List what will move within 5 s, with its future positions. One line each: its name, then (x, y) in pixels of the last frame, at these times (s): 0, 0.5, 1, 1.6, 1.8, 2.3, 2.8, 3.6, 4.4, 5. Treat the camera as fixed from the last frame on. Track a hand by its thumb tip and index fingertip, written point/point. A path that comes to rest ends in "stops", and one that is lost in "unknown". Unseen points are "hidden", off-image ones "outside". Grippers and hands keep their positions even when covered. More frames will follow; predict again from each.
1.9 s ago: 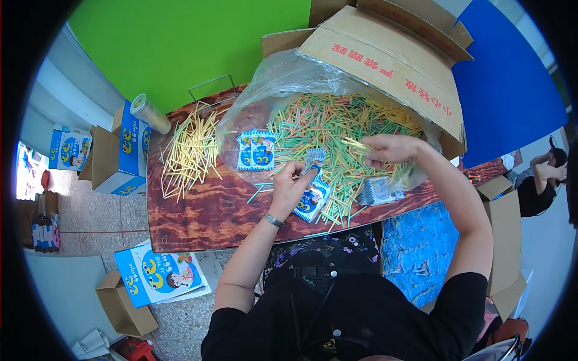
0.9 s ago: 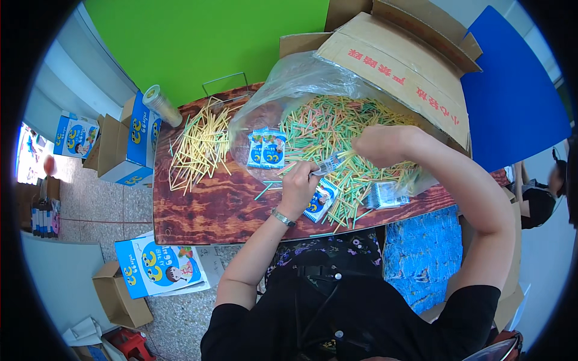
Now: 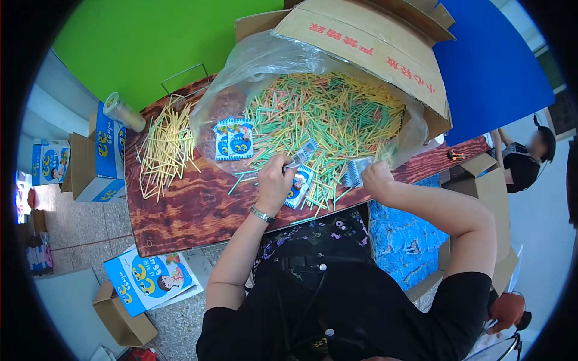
blue candy packet: (302, 154) (304, 156) (305, 158) (292, 152) (267, 153) (236, 155) stops
blue candy packet: (299, 186) (299, 186) (299, 186) (299, 186) (299, 186) (299, 186) (293, 172) (322, 162) (323, 154) (305, 151)
left hand: (294, 166)/(289, 161) (301, 165)/(292, 163) (305, 166)/(298, 158) (290, 168)/(284, 151) (267, 165)/(262, 155) (234, 155)/(225, 150) (289, 179)/(280, 155) (303, 171)/(290, 171) (308, 171)/(295, 172) (302, 164)/(289, 165)
right hand: (371, 182)/(373, 180) (335, 149)/(317, 129) (326, 160)/(304, 131) (303, 149)/(287, 121) (278, 150)/(263, 129) (299, 169)/(302, 161) (304, 164)/(303, 159) (324, 164)/(319, 154) (392, 115)/(394, 109) (348, 121)/(346, 124)

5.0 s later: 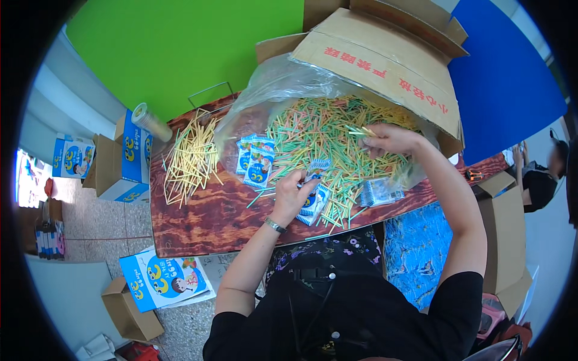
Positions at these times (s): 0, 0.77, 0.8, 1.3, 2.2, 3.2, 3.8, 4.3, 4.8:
blue candy packet: (316, 171) (294, 164) (293, 164) (304, 178) (185, 181) (296, 190) (309, 176) (315, 176) (316, 169)
bunch of candy straws: (363, 133) (343, 156) (342, 158) (325, 169) (368, 153) hidden (329, 172) (322, 165) hidden
left hand: (317, 182)/(305, 183) (303, 173)/(294, 158) (301, 171)/(292, 153) (316, 184)/(311, 181) (185, 176)/(183, 176) (286, 192)/(287, 187) (313, 184)/(303, 174) (311, 183)/(310, 171) (317, 173)/(311, 161)
right hand: (363, 141)/(361, 144) (344, 167)/(340, 170) (344, 169)/(339, 172) (337, 177)/(332, 172) (369, 163)/(373, 171) (392, 188)/(393, 186) (337, 183)/(347, 177) (340, 171)/(345, 166) (330, 152)/(323, 144)

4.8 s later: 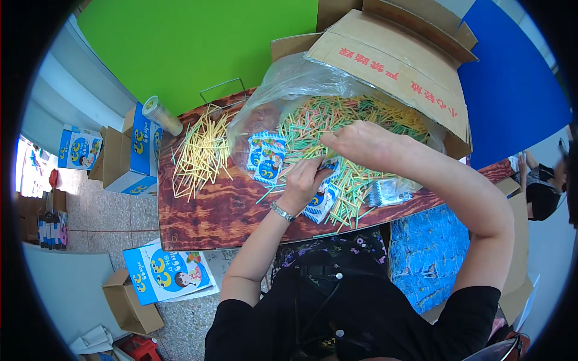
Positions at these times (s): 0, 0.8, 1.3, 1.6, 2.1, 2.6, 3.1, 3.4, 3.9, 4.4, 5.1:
blue candy packet: (329, 167) (280, 155) (267, 165) stops
blue candy packet: (320, 200) (320, 200) (320, 200) (316, 190) (319, 185) (332, 172) (335, 174) (335, 175) (333, 172) (323, 165) (320, 171)
bunch of candy straws: hidden hidden hidden hidden hidden hidden hidden hidden hidden (358, 147) (334, 162)
left hand: (329, 172)/(324, 159) (265, 159)/(269, 154) (255, 156)/(256, 156) (293, 173)/(286, 158) (318, 191)/(304, 163) (320, 176)/(316, 173) (324, 184)/(313, 184) (327, 186)/(319, 185) (325, 183)/(317, 183) (321, 177)/(312, 173) (319, 176)/(316, 169)
right hand: (344, 151)/(338, 142) (303, 162)/(289, 137) (303, 188)/(302, 181) (325, 184)/(327, 168) (332, 176)/(330, 171) (333, 170)/(336, 161) (396, 153)/(397, 144) (413, 148)/(416, 143) (412, 141)/(413, 135) (360, 154)/(362, 156) (346, 164)/(356, 157)

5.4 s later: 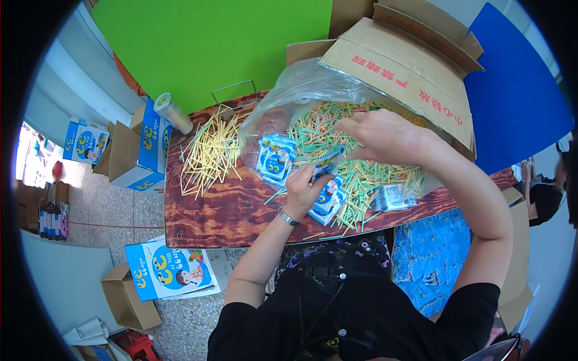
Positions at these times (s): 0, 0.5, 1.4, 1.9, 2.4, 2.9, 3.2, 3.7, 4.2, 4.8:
blue candy packet: (326, 165) (289, 166) (276, 165) stops
blue candy packet: (327, 198) (327, 198) (335, 175) (343, 181) (343, 176) (336, 174) (331, 172) stops
bunch of candy straws: hidden hidden hidden hidden hidden (388, 147) (392, 135) (422, 147) (407, 143) (347, 166)
left hand: (332, 177)/(323, 168) (287, 167)/(286, 174) (333, 180)/(329, 175) (338, 189)/(327, 189) (337, 187)/(329, 188) (334, 184)/(324, 183) (325, 181)/(316, 181) (330, 184)/(320, 183) (329, 181)/(319, 182) (327, 181)/(321, 178)
right hand: (354, 154)/(348, 134) (336, 166)/(330, 150) (347, 170)/(344, 161) (387, 163)/(381, 151) (418, 150)/(421, 152) (390, 156)/(391, 162) (395, 141)/(400, 140) (419, 159)/(418, 153) (414, 147)/(415, 146) (369, 168)/(368, 164)

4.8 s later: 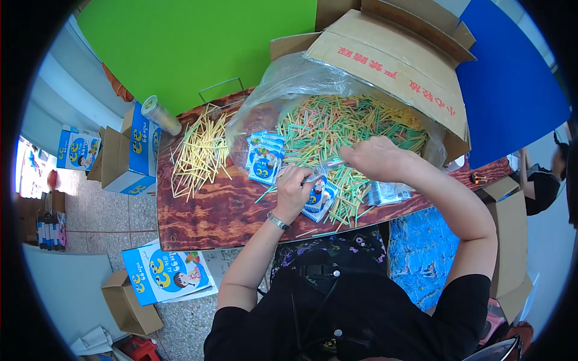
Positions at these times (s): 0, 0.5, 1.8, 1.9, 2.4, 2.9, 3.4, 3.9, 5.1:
blue candy packet: (318, 172) (316, 168) (268, 173) stops
blue candy packet: (318, 197) (318, 197) (319, 184) (320, 180) (330, 178) (338, 181) (334, 178) (324, 174) (316, 170)
bunch of candy straws: hidden hidden hidden hidden hidden hidden hidden (377, 151) (329, 161)
left hand: (316, 177)/(310, 175) (318, 176)/(313, 169) (313, 183)/(305, 168) (317, 182)/(310, 170) (326, 187)/(321, 186) (332, 190)/(322, 193) (330, 187)/(318, 189) (322, 181)/(316, 183) (311, 177)/(304, 175)
right hand: (357, 163)/(356, 159) (346, 160)/(329, 136) (335, 168)/(330, 164) (335, 168)/(330, 162) (344, 184)/(341, 178) (414, 138)/(416, 128) (414, 132)/(419, 124) (374, 154)/(371, 158) (353, 161)/(352, 157)

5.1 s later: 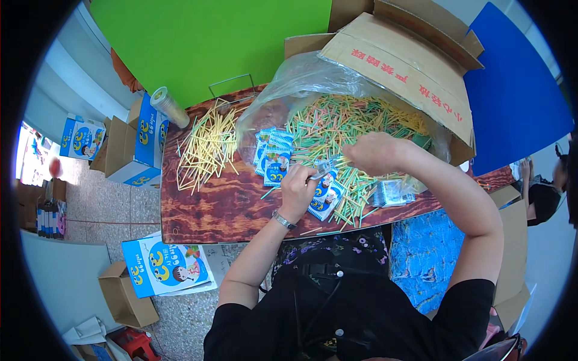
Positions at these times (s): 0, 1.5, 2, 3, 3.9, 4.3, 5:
blue candy packet: (323, 169) (275, 170) stops
blue candy packet: (323, 191) (318, 181) (316, 175) (348, 177) (332, 166) stops
left hand: (318, 175)/(312, 173) (273, 171)/(270, 174) (270, 165)/(260, 157) (340, 188)/(332, 190) (331, 183)/(322, 185) (332, 181)/(324, 182) (329, 177)/(322, 175)
right hand: (361, 161)/(360, 157) (327, 169)/(326, 155) (331, 169)/(334, 160) (358, 179)/(355, 170) (416, 145)/(419, 138) (412, 143)/(417, 140) (380, 157)/(372, 159)

